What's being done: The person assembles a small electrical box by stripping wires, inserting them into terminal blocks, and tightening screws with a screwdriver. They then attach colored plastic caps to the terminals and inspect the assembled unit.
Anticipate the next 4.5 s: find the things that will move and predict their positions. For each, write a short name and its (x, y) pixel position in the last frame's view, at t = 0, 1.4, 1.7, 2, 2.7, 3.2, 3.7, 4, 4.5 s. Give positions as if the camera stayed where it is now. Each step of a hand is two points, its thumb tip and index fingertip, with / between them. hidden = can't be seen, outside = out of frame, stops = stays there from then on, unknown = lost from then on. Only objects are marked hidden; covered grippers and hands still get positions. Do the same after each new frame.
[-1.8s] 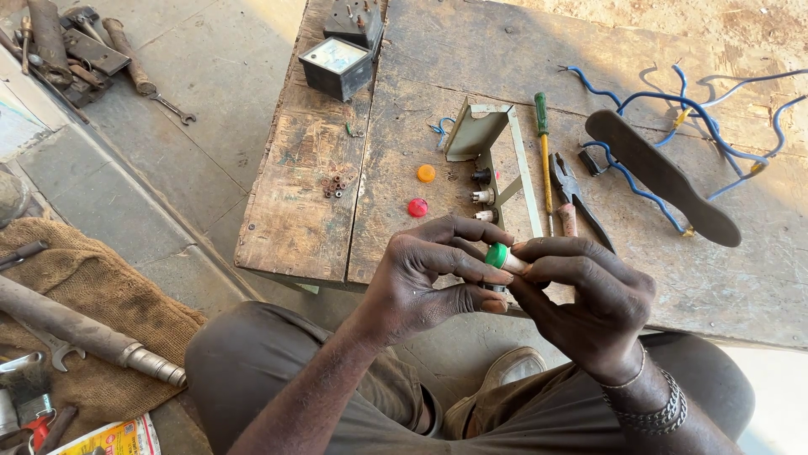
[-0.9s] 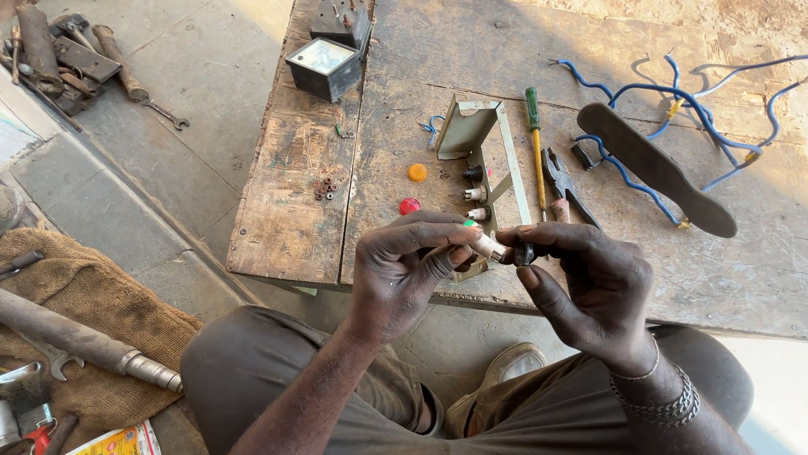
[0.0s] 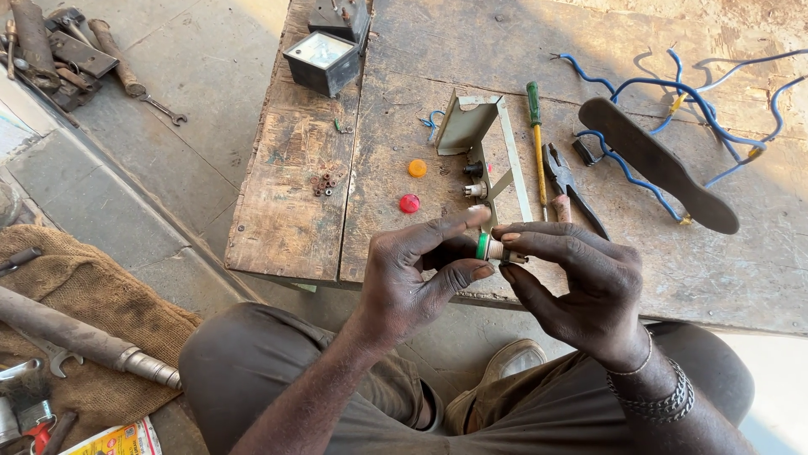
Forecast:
green-capped indicator lamp: (494, 249) (507, 281) (512, 272) (514, 281) (519, 277) (515, 282) (515, 287) stops
black plastic ring nut: (509, 253) hidden (524, 266) (523, 269) (523, 276) (526, 276) (527, 282) (528, 285) (522, 282)
left hand: (484, 271)/(482, 212) (508, 308)/(505, 269) (512, 299)/(507, 267) (513, 306)/(513, 272) (513, 298)/(508, 269) (516, 303)/(511, 274) (511, 301)/(511, 274) (514, 306)/(512, 277) (514, 311)/(512, 279)
right hand: (504, 271)/(508, 239) (524, 277)/(521, 265) (542, 276)/(556, 230) (538, 262)/(546, 219) (546, 286)/(543, 228) (533, 265)/(522, 225) (535, 262)/(532, 220) (536, 263)/(531, 220) (533, 271)/(538, 223)

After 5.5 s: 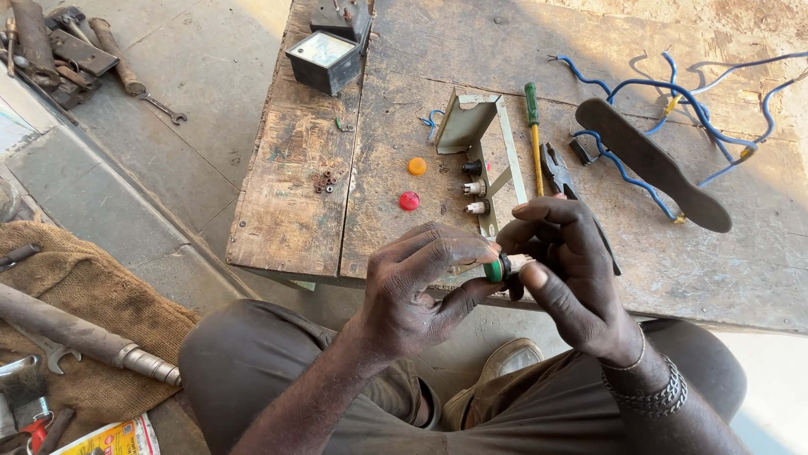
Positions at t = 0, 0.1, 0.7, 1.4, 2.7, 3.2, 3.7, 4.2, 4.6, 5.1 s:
green-capped indicator lamp: (504, 267) (500, 273) (505, 273) (507, 265) (322, 124) (321, 132) stops
cream metal box frame with sockets: (487, 179) (487, 179) (487, 179) (487, 179) (482, 170) (469, 184) (481, 200) (492, 219) (453, 205) (447, 206)
left hand: (500, 288)/(491, 257) (503, 294)/(493, 261) (508, 295)/(497, 260) (503, 286)/(494, 256) (350, 129)/(326, 98) (460, 181)/(449, 161) (470, 184)/(459, 164) (488, 203)/(479, 178) (485, 210)/(471, 178) (464, 189)/(459, 181)
right hand: (532, 270)/(525, 219) (525, 267)/(523, 223) (523, 255)/(520, 222) (529, 261)/(525, 224) (504, 255)/(506, 175) (492, 275)/(483, 255) (513, 189)/(500, 179) (472, 212)/(492, 160) (486, 191)/(484, 184) (476, 217)/(478, 207)

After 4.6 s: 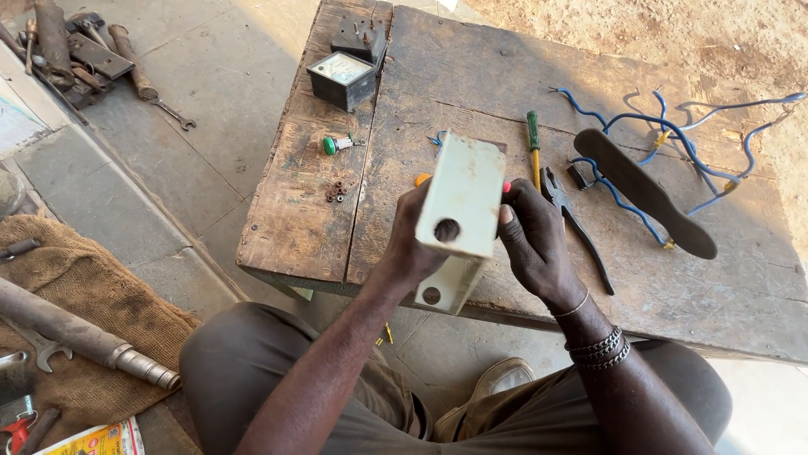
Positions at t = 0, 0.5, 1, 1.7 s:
cream metal box frame with sockets: (460, 217) (453, 219) (481, 228) (505, 221)
left hand: (489, 224)/(476, 193) (469, 204)/(464, 197) (478, 226)/(465, 197) (489, 229)/(478, 209)
right hand: (490, 207)/(488, 200) (481, 230)/(482, 221) (490, 220)/(487, 188) (493, 215)/(481, 197)

